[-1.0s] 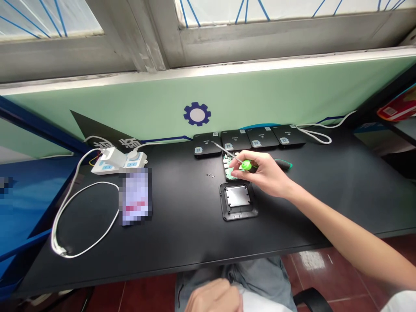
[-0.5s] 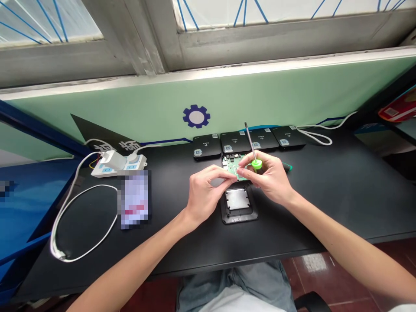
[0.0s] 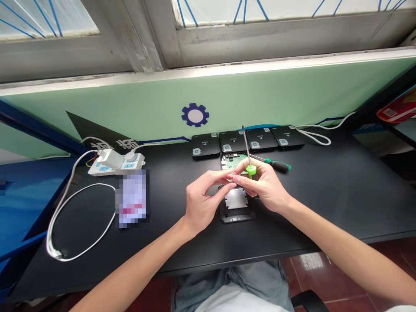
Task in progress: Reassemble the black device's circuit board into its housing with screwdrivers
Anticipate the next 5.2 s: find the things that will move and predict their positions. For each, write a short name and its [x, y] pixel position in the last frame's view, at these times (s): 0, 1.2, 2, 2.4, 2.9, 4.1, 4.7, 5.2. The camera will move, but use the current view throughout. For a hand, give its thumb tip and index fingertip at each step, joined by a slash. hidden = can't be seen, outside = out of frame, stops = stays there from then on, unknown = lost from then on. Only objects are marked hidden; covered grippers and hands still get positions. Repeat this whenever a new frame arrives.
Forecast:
green and black screwdriver: [250, 167] [246, 173] [259, 151] [266, 156] [265, 158] [266, 166] [269, 174] [263, 176]
left hand: [234, 184]/[233, 173] [225, 179]/[227, 180] [212, 166]/[213, 169] [219, 171]/[217, 172] [221, 174]/[220, 175] [225, 181]/[224, 182] [248, 197]/[246, 199] [248, 197]/[246, 199]
right hand: [232, 179]/[237, 176] [235, 178]/[230, 165] [260, 155]/[262, 148] [265, 156]/[274, 151] [264, 158]/[274, 153] [261, 167]/[273, 160] [257, 170]/[264, 172] [249, 177]/[259, 178]

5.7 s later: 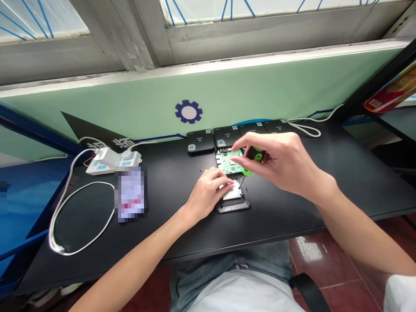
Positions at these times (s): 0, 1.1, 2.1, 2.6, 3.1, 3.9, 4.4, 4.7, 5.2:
green and black screwdriver: [250, 161] [243, 162] [248, 171] stops
right hand: [234, 159]/[240, 159] [244, 169]/[246, 172] [254, 175]/[240, 176] [262, 172]/[248, 178] [261, 172]/[242, 173] [256, 171]/[249, 174] [260, 169]/[247, 175] [258, 170]/[243, 171] [263, 166]/[248, 175]

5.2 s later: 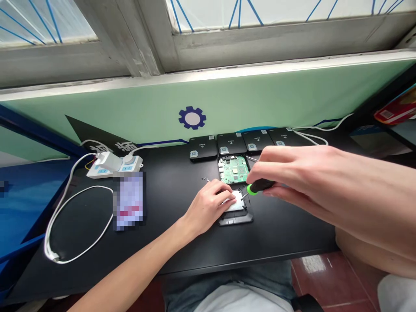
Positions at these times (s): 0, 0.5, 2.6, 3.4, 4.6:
left hand: [236, 199]/[234, 202] [236, 199]/[235, 202] [240, 198]/[237, 199] [239, 196]/[236, 199] [273, 270]/[276, 276]
right hand: [271, 184]/[255, 192] [260, 187]/[259, 190] [260, 183]/[257, 179] [256, 182]/[266, 180] [272, 185]/[265, 193]

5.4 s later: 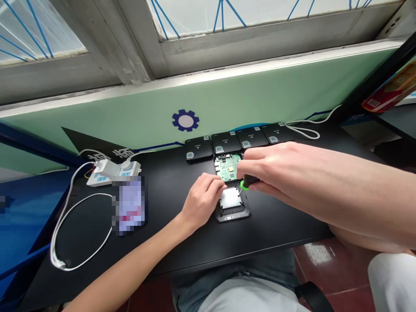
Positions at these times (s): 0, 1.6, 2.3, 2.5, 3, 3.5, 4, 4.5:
green and black screwdriver: [247, 182] [249, 168] [248, 169] [247, 169] [248, 167] [234, 175] [224, 180] [221, 179]
right hand: [260, 183]/[247, 188] [262, 163]/[251, 167] unknown

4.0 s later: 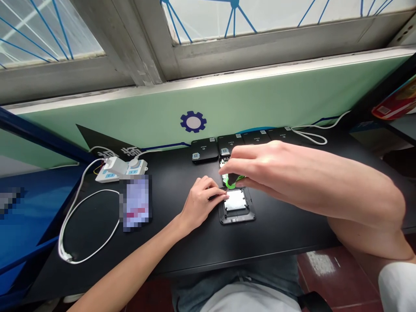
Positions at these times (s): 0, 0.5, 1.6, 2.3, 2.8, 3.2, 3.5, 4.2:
green and black screwdriver: [232, 181] [230, 180] [224, 176] [225, 182] [225, 180] [229, 181] [231, 179] [228, 175]
left hand: [228, 194]/[225, 194] [227, 194]/[226, 194] [226, 201]/[224, 196] [230, 208]/[226, 195] [231, 208]/[227, 195] [234, 213]/[227, 195] [232, 210]/[227, 194] [232, 208]/[229, 190]
right hand: [249, 176]/[239, 187] [249, 176]/[237, 187] [215, 181]/[229, 179] [213, 186]/[233, 187] [220, 185]/[234, 187] [223, 183]/[238, 189] [223, 183]/[237, 186] [215, 183]/[232, 182]

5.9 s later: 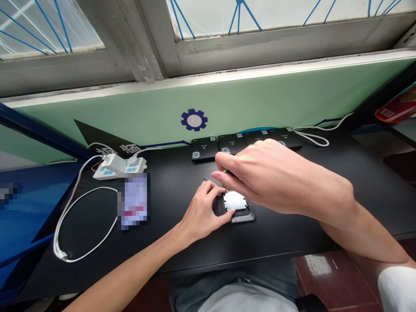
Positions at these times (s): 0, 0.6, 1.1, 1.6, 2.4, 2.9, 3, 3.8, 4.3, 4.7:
left hand: [231, 209]/[228, 193] [231, 209]/[228, 193] [231, 209]/[228, 194] [231, 208]/[227, 194] [230, 208]/[228, 195] [231, 209]/[226, 196] [230, 209]/[226, 197] [232, 209]/[226, 198] [214, 193]/[215, 183] [205, 180]/[206, 178]
right hand: [220, 175]/[237, 180] [218, 180]/[235, 183] [225, 180]/[235, 181] [225, 184]/[235, 187] [217, 179]/[227, 178] [216, 182]/[232, 182] [221, 185]/[233, 185] [226, 181]/[241, 182] [221, 180]/[241, 178] [227, 182]/[239, 179]

